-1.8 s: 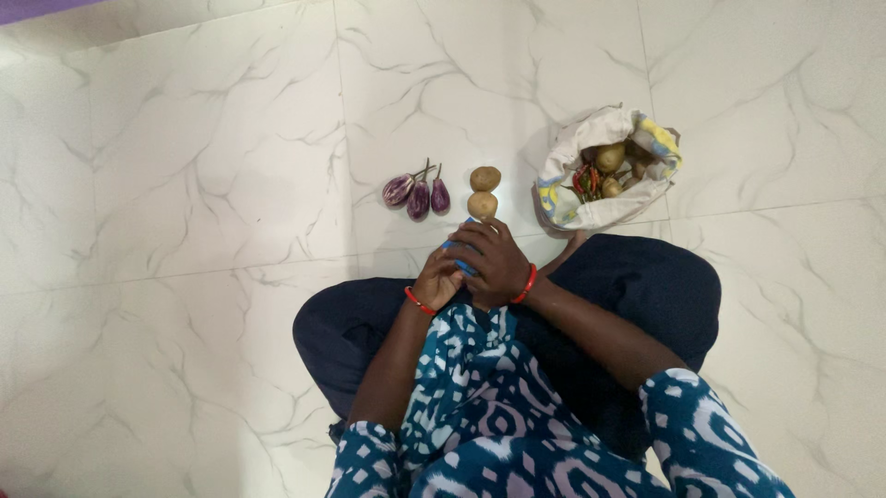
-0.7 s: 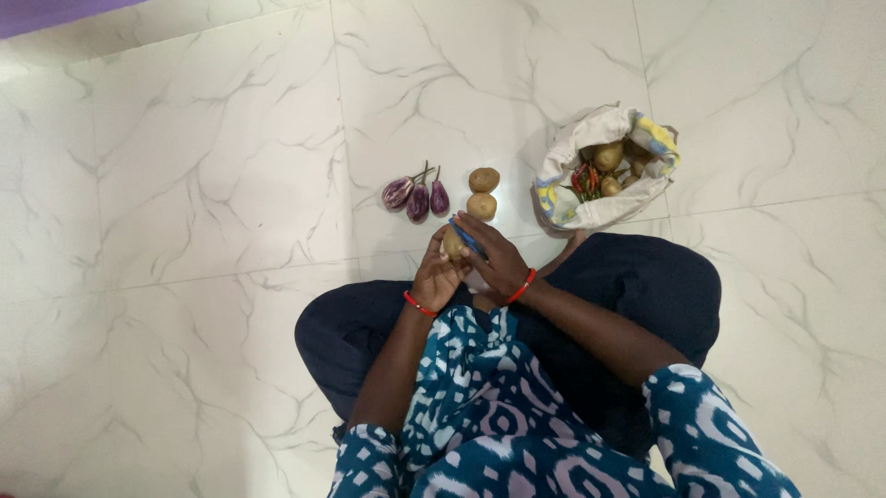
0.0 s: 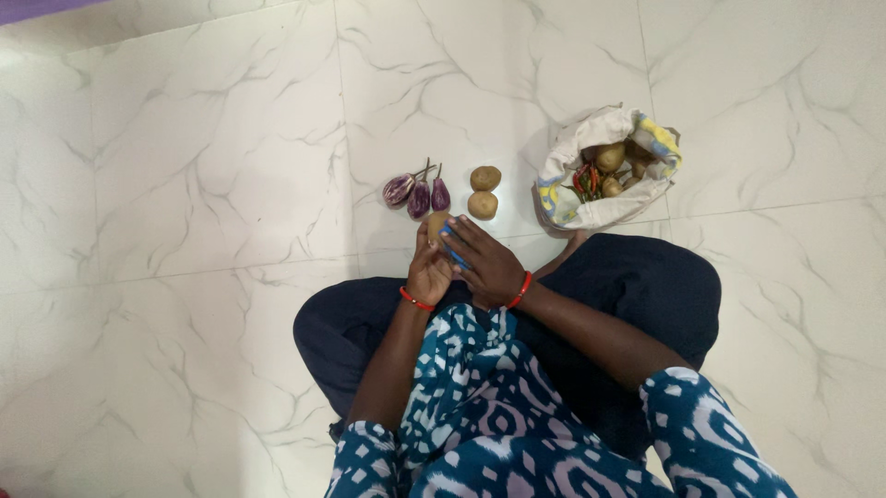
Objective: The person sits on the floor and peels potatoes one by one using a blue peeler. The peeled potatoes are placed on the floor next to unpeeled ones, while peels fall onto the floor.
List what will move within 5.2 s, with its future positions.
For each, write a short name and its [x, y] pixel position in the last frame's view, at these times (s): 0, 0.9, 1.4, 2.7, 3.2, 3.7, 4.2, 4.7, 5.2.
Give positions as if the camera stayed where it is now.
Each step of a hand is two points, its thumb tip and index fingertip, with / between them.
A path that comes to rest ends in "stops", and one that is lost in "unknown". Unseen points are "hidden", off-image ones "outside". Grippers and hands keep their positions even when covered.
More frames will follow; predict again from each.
small oval brown potato: [439, 227] [443, 233] [436, 228] [430, 237] [432, 234] [435, 232] [452, 236] stops
folded blue checked cloth: [454, 246] [457, 240] [447, 252] [448, 252] [451, 253] [455, 242] [473, 229] [460, 247] [458, 253]
left hand: [433, 243]/[433, 217] [434, 242]/[446, 223] [424, 241]/[434, 222] [415, 237]/[428, 226] [436, 241]/[448, 230] [417, 236]/[434, 226] [437, 245]/[447, 216] [443, 246]/[447, 218] [448, 252]/[455, 224]
right hand: [456, 271]/[444, 233] [454, 263]/[447, 227] [451, 276]/[438, 240] [456, 274]/[440, 237] [456, 270]/[443, 235] [455, 264]/[448, 225] [469, 241]/[467, 211] [455, 263]/[449, 231] [449, 264]/[443, 236]

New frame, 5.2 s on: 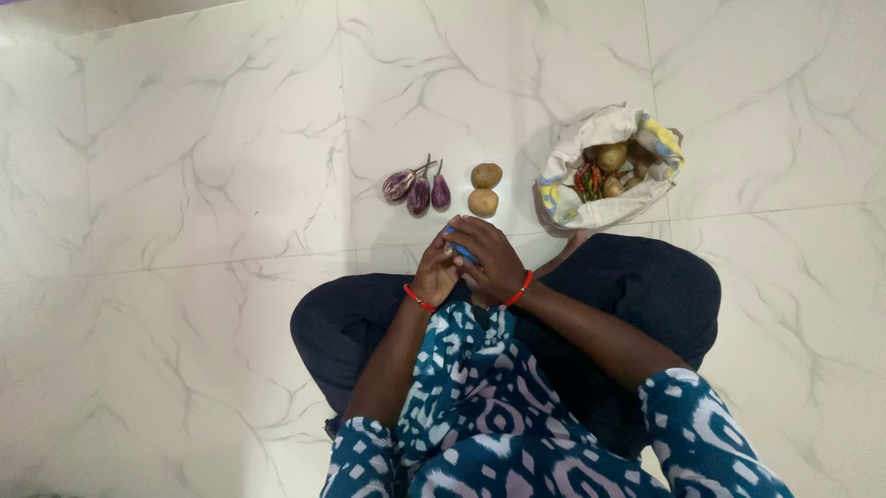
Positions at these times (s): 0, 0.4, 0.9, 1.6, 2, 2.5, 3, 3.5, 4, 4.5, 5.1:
folded blue checked cloth: [461, 249] [478, 229] [473, 232] [455, 246] [471, 231] [468, 239] [468, 249] [484, 231] [472, 233] [467, 257] [483, 229]
left hand: [450, 248]/[457, 220] [441, 245]/[450, 217] [432, 235]/[448, 219] [436, 234]/[453, 221] [429, 235]/[450, 224] [450, 239]/[460, 227] [463, 252]/[447, 213] [437, 237]/[437, 213] [446, 238]/[448, 220] [464, 257]/[451, 215] [467, 252]/[455, 223]
right hand: [452, 260]/[446, 232] [470, 235]/[464, 213] [466, 243]/[465, 212] [453, 266]/[446, 226] [465, 240]/[460, 211] [462, 248]/[457, 222] [457, 253]/[452, 235] [475, 226]/[460, 219] [467, 240]/[462, 216] [454, 264]/[447, 248] [481, 230]/[475, 220]

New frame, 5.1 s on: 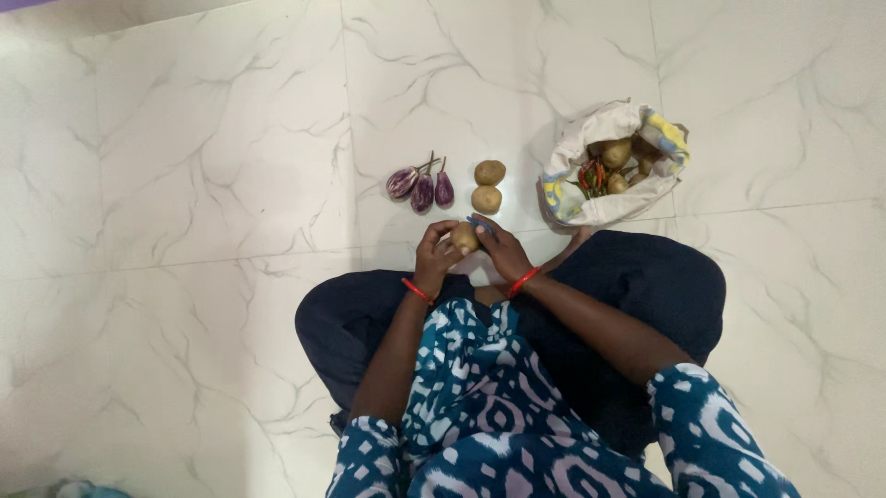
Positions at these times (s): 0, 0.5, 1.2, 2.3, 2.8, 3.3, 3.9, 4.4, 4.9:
small oval brown potato: [464, 238] [470, 220] [524, 185] [506, 175] stops
folded blue checked cloth: [480, 227] [550, 168] [642, 131] [696, 143] [633, 146] [606, 152] [616, 156] [562, 218] [492, 236]
large oblong brown potato: [616, 152] [616, 152] [616, 152] [616, 152] [616, 152] hidden hidden [526, 199] [463, 238]
left hand: [465, 250]/[453, 221] [483, 237]/[465, 203] [545, 191]/[527, 161] [523, 243]/[513, 221] [512, 240]/[501, 223] [510, 242]/[504, 226] [501, 235]/[494, 225] [468, 233]/[475, 223] [435, 229]/[462, 221]
right hand: [479, 228]/[472, 218] [583, 157]/[556, 155] [687, 121]/[654, 113] [679, 141]/[684, 139] [624, 152]/[628, 133] [606, 159]/[612, 132] [604, 143]/[627, 119] [542, 232]/[516, 176] [471, 250]/[463, 209]

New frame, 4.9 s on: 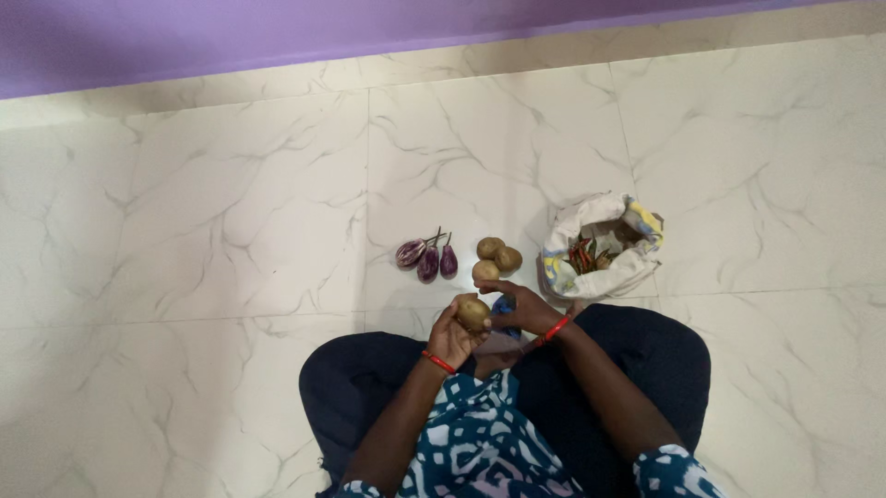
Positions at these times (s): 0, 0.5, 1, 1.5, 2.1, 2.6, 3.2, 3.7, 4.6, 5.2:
folded blue checked cloth: [505, 310] [489, 279] [472, 302] [468, 315] [471, 297] [467, 317] [481, 289] [488, 287] [482, 292] [466, 308]
large oblong brown potato: [472, 313] [460, 304] [453, 301] [452, 299] [451, 297] [455, 297] [461, 297] [478, 302] [469, 305] [460, 301]
left hand: [451, 301]/[474, 295] [438, 297]/[453, 289] [454, 300]/[453, 286] [445, 305]/[466, 295] [431, 297]/[449, 285] [454, 307]/[467, 293] [432, 295]/[466, 291] [477, 315]/[469, 288] [452, 305]/[460, 287] [458, 300]/[454, 289]
right hand: [486, 322]/[478, 283] [494, 272]/[488, 264] [464, 308]/[463, 281] [452, 328]/[451, 294] [459, 315]/[460, 274] [452, 325]/[450, 297] [465, 311]/[465, 277] [494, 281]/[482, 282] [473, 289]/[463, 284] [456, 320]/[453, 286]

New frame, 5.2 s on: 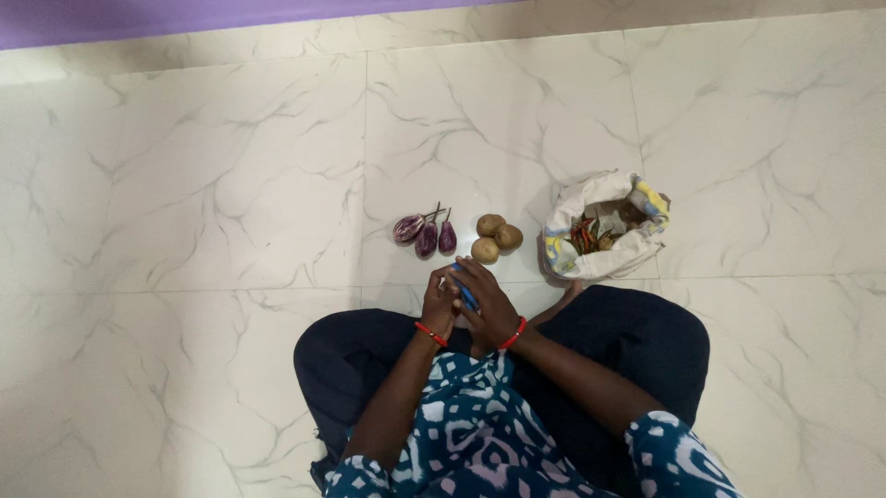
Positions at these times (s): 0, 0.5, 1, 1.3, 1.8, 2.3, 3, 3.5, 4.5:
folded blue checked cloth: [465, 292] [470, 280] [480, 275] [491, 267] [479, 275] [461, 289] [476, 274] [453, 290] [473, 279]
left hand: [456, 283]/[452, 271] [432, 285]/[447, 272] [429, 277]/[455, 273] [436, 278]/[460, 272] [452, 287]/[460, 270] [444, 285]/[453, 275] [452, 293]/[458, 272] [442, 283]/[449, 265] [447, 287]/[447, 267]
right hand: [455, 304]/[453, 269] [451, 305]/[455, 262] [464, 288]/[465, 259] [478, 268]/[473, 257] [470, 282]/[469, 258] [454, 298]/[448, 278] [467, 276]/[462, 263] [451, 304]/[444, 273] [459, 289]/[459, 257]

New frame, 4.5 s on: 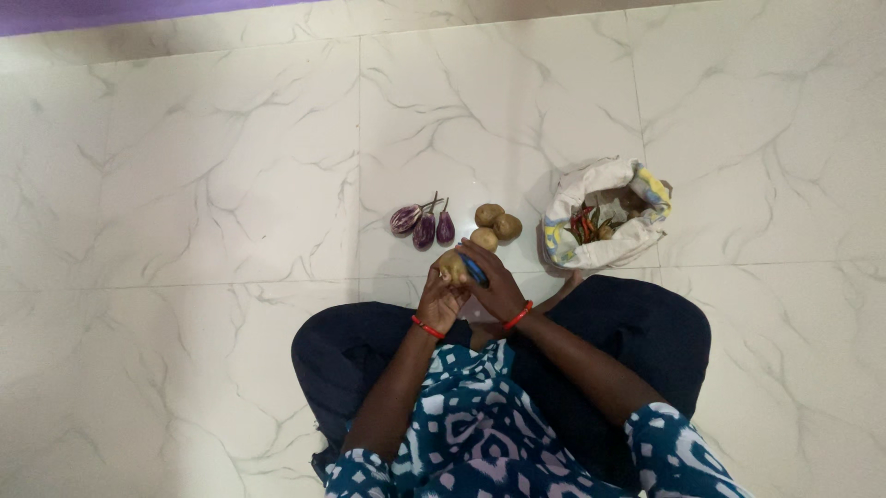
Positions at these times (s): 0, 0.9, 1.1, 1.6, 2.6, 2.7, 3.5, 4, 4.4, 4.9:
folded blue checked cloth: [473, 268] [472, 285] [482, 283] [475, 270] [481, 264] [475, 269] [466, 289] [482, 263] [465, 279] [465, 278]
large oblong brown potato: [451, 268] [459, 288] [461, 286] [452, 269] [467, 276] [459, 274] [465, 277] [470, 279] [446, 272] [448, 268]
left hand: [448, 276]/[447, 256] [441, 284]/[461, 272] [438, 286]/[463, 274] [444, 278]/[450, 256] [466, 287]/[457, 260] [457, 279]/[448, 262] [442, 280]/[458, 268] [462, 284]/[459, 261] [440, 271]/[430, 261] [446, 272]/[449, 255]
right hand: [460, 279]/[459, 246] [458, 307]/[450, 272] [458, 305]/[454, 266] [464, 278]/[459, 248] [471, 264]/[461, 252] [467, 274]/[459, 253] [454, 294]/[446, 271] [472, 263]/[464, 251] [459, 291]/[458, 254] [462, 288]/[455, 254]

